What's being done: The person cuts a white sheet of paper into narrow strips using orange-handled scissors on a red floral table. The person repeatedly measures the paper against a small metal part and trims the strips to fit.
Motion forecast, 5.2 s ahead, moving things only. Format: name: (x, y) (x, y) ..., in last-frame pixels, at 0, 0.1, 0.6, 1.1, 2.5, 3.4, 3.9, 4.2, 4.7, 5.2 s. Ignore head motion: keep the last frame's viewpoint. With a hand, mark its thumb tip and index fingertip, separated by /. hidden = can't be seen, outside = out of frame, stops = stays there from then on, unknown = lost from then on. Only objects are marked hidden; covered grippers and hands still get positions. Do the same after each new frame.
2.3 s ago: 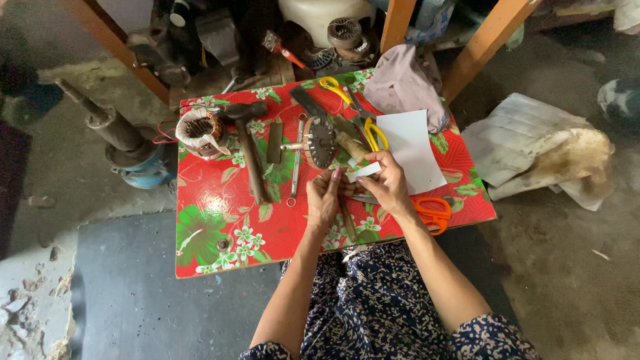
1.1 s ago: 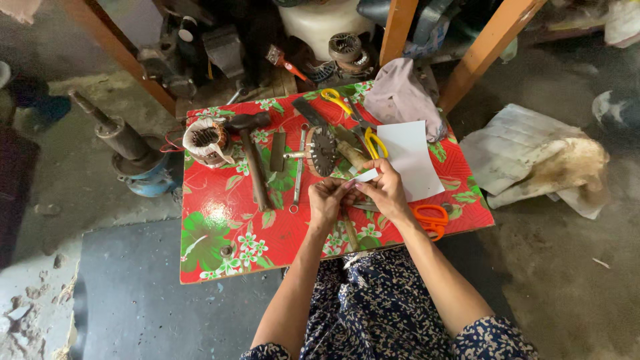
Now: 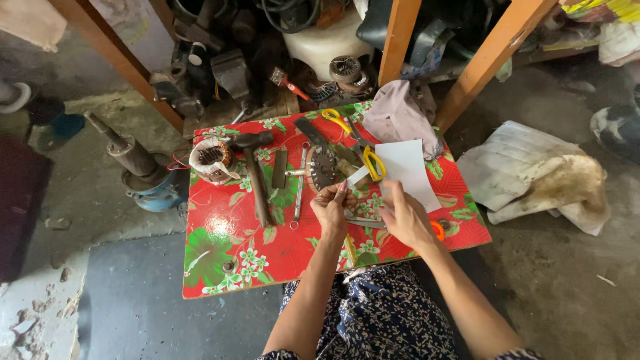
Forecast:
orange-handled scissors: (405, 227) (400, 227) (401, 232) (399, 237) (364, 204) (364, 217) (366, 219) (397, 215) stops
narrow white paper strip: (357, 176) (357, 175) (355, 176) (353, 176) (351, 166) (354, 176) (350, 188) (350, 188) (350, 188) (345, 191)
left hand: (343, 183)/(346, 186) (343, 183)/(345, 186) (342, 183)/(345, 186) (339, 183)/(341, 186) (336, 170)/(338, 172) (339, 178)/(340, 182) (339, 180)/(341, 185) (333, 187)/(334, 192) (330, 194)/(329, 195) (331, 197)/(328, 198)
right hand: (381, 211)/(388, 187) (394, 228)/(396, 210) (420, 248)/(409, 228) (426, 259)/(414, 236) (377, 216)/(367, 217) (373, 237)/(368, 227) (375, 241)/(369, 226) (415, 232)/(406, 211) (416, 215)/(402, 204) (352, 191)/(355, 179)

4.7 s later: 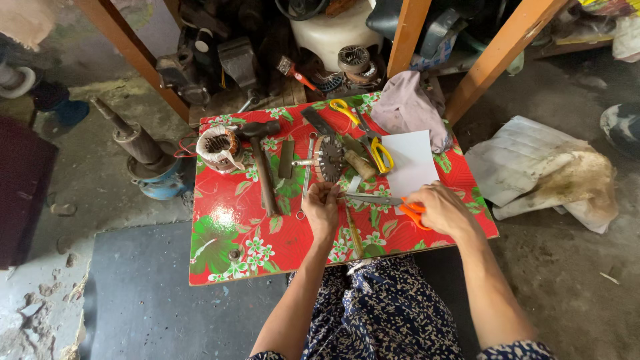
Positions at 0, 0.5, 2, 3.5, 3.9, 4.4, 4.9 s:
narrow white paper strip: (354, 184) (351, 183) (353, 181) (356, 181) (345, 171) stops
round slotted metal motor part with shaft: (328, 158) (328, 158) (328, 158) (323, 157) (317, 157) (316, 156) (308, 165)
left hand: (335, 187)/(334, 187) (336, 189)/(333, 190) (340, 185)/(339, 188) (328, 171)/(323, 173) (319, 170)/(314, 171) (334, 178)/(334, 174) (338, 178)/(335, 171)
right hand: (421, 210)/(407, 199) (358, 185)/(361, 172) (359, 181)/(360, 180) (357, 184)/(360, 170) (345, 172)/(351, 160) stops

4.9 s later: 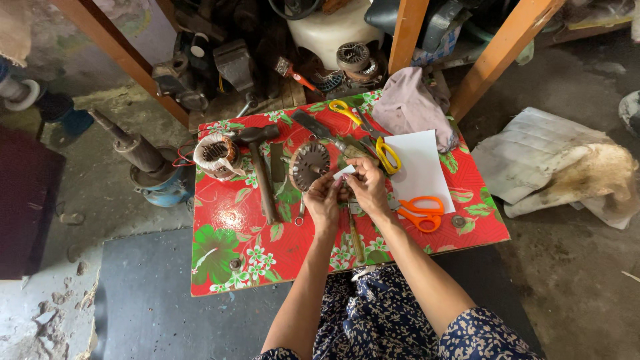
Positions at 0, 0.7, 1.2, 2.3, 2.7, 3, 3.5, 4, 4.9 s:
orange-handled scissors: (400, 207) (400, 207) (400, 207) (398, 205) (398, 207) (398, 209) (395, 217) (365, 217) (357, 213)
right hand: (346, 176)/(348, 161) (346, 177)/(348, 163) (345, 178)/(347, 164) (402, 213)/(403, 195) (428, 227)/(406, 203) (427, 226)/(415, 209) (408, 243)/(403, 217) (374, 228)/(369, 222) (366, 226)/(360, 221)

